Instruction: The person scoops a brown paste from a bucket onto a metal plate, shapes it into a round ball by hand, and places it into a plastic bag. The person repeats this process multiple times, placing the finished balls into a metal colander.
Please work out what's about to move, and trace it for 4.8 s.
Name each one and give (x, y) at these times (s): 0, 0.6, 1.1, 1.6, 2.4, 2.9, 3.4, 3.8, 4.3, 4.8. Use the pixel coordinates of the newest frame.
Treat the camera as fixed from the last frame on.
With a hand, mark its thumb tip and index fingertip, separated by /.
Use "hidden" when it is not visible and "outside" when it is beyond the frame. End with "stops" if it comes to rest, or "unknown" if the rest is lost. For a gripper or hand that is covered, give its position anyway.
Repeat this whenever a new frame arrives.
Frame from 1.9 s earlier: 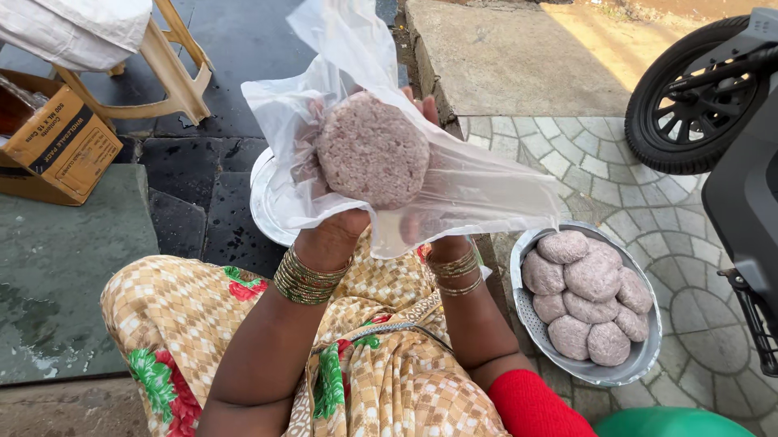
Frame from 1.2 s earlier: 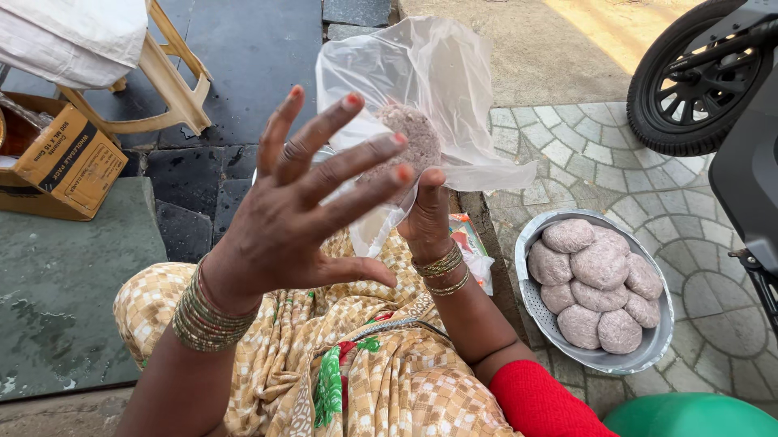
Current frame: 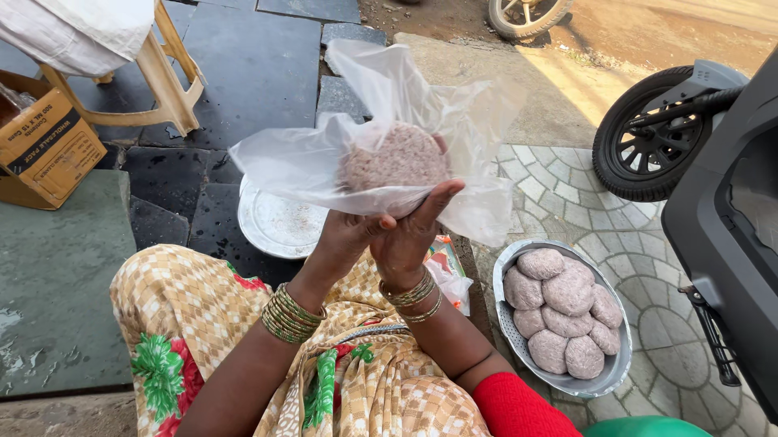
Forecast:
pinkish-brown paste ball: (395, 166) (318, 202) (295, 187) (267, 178) (352, 222) (331, 212) (298, 188) (287, 190) (367, 183) (394, 201)
clear plastic bag: (389, 143) (306, 175) (288, 159) (271, 156) (363, 226) (342, 190) (294, 154) (288, 141) (371, 149) (378, 168)
left hand: (383, 224)/(357, 156) (294, 214)/(305, 173) (264, 202)/(256, 159) (255, 184)/(227, 148) (334, 222)/(334, 173) (284, 218)/(322, 168) (254, 203)/(259, 138) (227, 210)/(238, 145) (351, 198)/(308, 146) (390, 190)/(342, 126)
right hand: (459, 193)/(432, 144) (414, 200)/(446, 127) (353, 235)/(352, 186) (324, 214)/(336, 197) (253, 175)/(251, 157) (305, 104)/(292, 30) (360, 113)/(396, 7) (388, 213)/(418, 149) (404, 178)/(407, 145) (441, 212)/(437, 184)

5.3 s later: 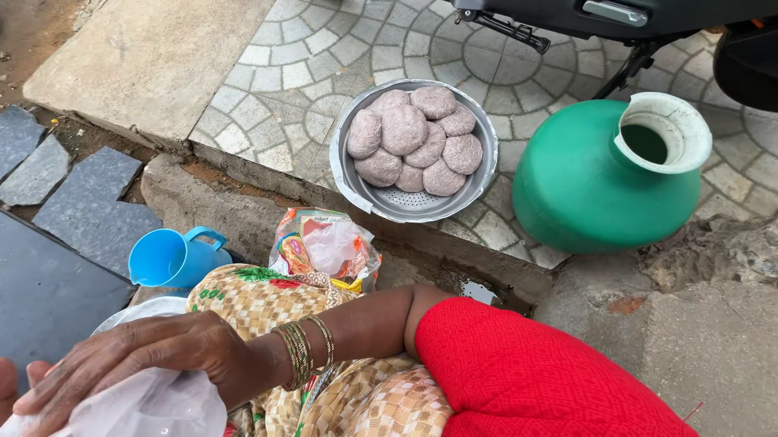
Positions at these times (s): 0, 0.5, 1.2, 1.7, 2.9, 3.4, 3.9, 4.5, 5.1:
pinkish-brown paste ball: (152, 413) (175, 359) (215, 361) hidden outside outside outside outside (238, 250)
clear plastic bag: (140, 407) (145, 344) (197, 359) (143, 407) outside outside outside outside (238, 250)
left hand: (120, 323)/(46, 314) (147, 315)/(103, 311) (203, 350)/(182, 351) (140, 390)/(140, 367) outside outside outside outside (166, 269)/(185, 213)
right hand: (127, 403)/(84, 394) (173, 336)/(143, 313) (187, 343)/(168, 351) outside outside outside outside outside (255, 253)/(229, 222)

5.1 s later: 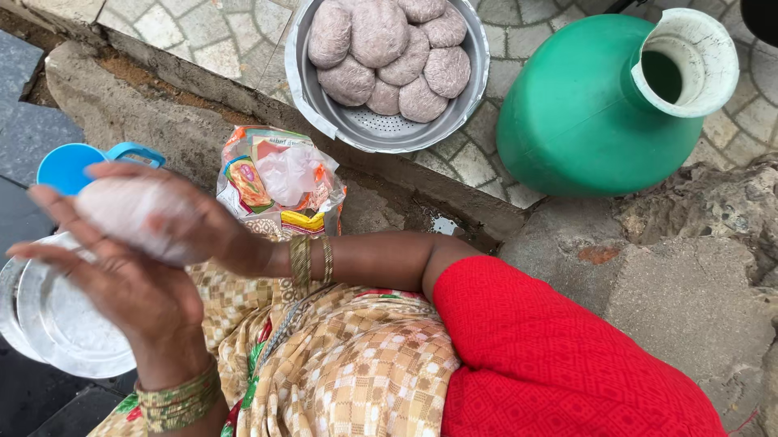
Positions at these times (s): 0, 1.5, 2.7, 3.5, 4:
pinkish-brown paste ball: (143, 218) (454, 90) stops
clear plastic bag: (143, 218) (454, 90) stops
round metal plate: (75, 311) (140, 285) (58, 286) (59, 275) outside
left hand: (27, 274)/(47, 181) outside outside outside outside
right hand: (164, 223)/(123, 182) (166, 238)/(173, 226) (68, 234)/(105, 230) (50, 277)/(21, 229) (142, 212)/(161, 206)

